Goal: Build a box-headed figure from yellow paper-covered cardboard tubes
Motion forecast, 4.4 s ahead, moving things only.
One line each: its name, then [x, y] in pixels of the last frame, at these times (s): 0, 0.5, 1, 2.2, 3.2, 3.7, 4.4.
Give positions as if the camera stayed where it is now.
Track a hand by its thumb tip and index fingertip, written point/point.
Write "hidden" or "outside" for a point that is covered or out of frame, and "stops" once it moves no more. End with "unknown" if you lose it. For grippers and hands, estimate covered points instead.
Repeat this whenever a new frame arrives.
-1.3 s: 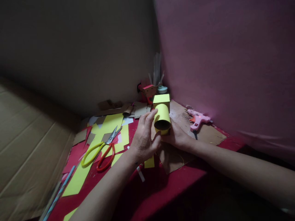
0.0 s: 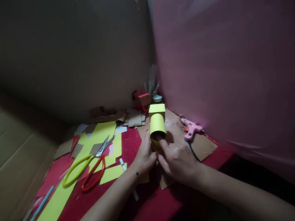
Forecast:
left hand: [158, 149]/[158, 133] [165, 145]/[159, 130] [152, 148]/[152, 134] [168, 146]/[157, 126] [165, 146]/[158, 128] [165, 146]/[157, 129] [156, 139]/[151, 126]
right hand: [161, 152]/[157, 139] [177, 140]/[168, 123] [164, 153]/[158, 137] [167, 149]/[166, 147] [164, 150]/[163, 147] [164, 153]/[159, 143] [162, 121]/[154, 111]

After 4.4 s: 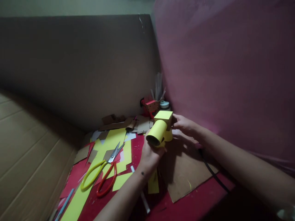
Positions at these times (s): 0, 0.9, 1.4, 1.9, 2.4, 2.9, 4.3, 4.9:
yellow box-headed tube figure: [160, 128] [164, 120] [163, 129] stops
left hand: [164, 147]/[159, 134] [145, 134]/[138, 128] [157, 142]/[150, 131] [157, 144]/[152, 133] [156, 146]/[153, 136] [156, 147]/[154, 136] [152, 144]/[151, 136] [107, 145]/[105, 139]
right hand: [170, 129]/[161, 118] [167, 129]/[174, 116] [165, 143]/[172, 117] [167, 149]/[163, 136] [167, 155]/[160, 141] [166, 153]/[158, 140] [167, 154]/[160, 141] [169, 147]/[167, 138]

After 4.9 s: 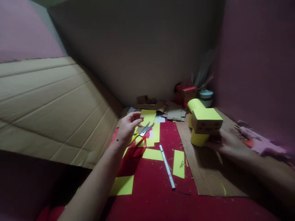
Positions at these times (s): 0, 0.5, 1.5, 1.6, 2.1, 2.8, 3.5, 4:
yellow box-headed tube figure: [203, 121] [197, 119] stops
red and yellow scissors: [140, 137] [139, 137] [122, 127] [120, 127] [118, 127] [121, 128] stops
wide yellow paper sheet: [148, 117] [148, 117] [148, 117] [148, 117] [148, 117] [140, 119] [138, 120] hidden
left hand: [144, 120]/[142, 115] [139, 144]/[138, 137] [129, 136]/[125, 129] [129, 134]/[125, 126] [125, 134]/[121, 124] [126, 135]/[122, 124] [127, 135]/[125, 126] [127, 135]/[125, 126]
right hand: [204, 140]/[202, 131] [175, 175]/[165, 167] [155, 158]/[153, 158] [152, 148]/[151, 149] [149, 128]/[151, 124] [145, 121]/[147, 118] [147, 106]/[149, 105] unknown

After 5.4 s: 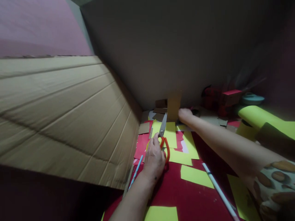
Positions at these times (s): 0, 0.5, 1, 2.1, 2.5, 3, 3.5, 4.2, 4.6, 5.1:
red and yellow scissors: [161, 139] [159, 138] [159, 138] [155, 137] [155, 136] [158, 135] [165, 140] [150, 137] [156, 140] [177, 151]
small cardboard square: [144, 128] [144, 128] [144, 128] [144, 128] [144, 128] [144, 128] [144, 128] [144, 120] [176, 134] [202, 157]
corrugated cardboard scrap: hidden hidden hidden hidden [164, 108] [160, 111] [159, 119] [163, 119] stops
left hand: [159, 153]/[159, 134] [157, 151]/[158, 133] [157, 150]/[158, 133] [155, 148]/[152, 133] [155, 149]/[153, 133] [157, 148]/[154, 132] [165, 148]/[165, 137] [156, 140]/[152, 134] [165, 138]/[159, 134] [196, 161]/[183, 144]
right hand: [176, 117]/[177, 114] [181, 108]/[183, 105] unknown

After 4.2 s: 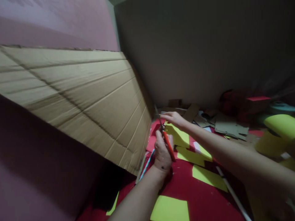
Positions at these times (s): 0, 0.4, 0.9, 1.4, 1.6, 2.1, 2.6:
red and yellow scissors: [164, 132] [170, 135] [192, 147] [194, 151] [194, 152] [193, 148] [191, 147]
small cardboard square: [158, 116] [192, 132] [221, 157] [223, 156] [219, 173] [223, 171] [223, 155]
left hand: [170, 135]/[166, 130] [180, 135]/[173, 130] [213, 159]/[198, 142] [210, 151]/[196, 142] [214, 158]/[198, 144] [220, 163]/[197, 142] [211, 152]/[196, 141]
right hand: [160, 116]/[160, 118] [195, 129]/[187, 134] [218, 162]/[212, 166] [224, 160]/[215, 155] [223, 169]/[209, 159] [232, 149]/[223, 164] [225, 157]/[217, 153]

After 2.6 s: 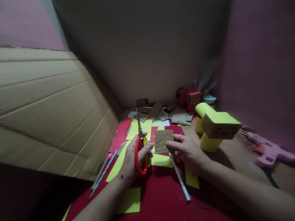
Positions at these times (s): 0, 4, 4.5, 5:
red and yellow scissors: [142, 141] hidden hidden [153, 154]
small cardboard square: [164, 141] [169, 131] stops
right hand: [165, 142]/[163, 141] [168, 137]/[167, 132] stops

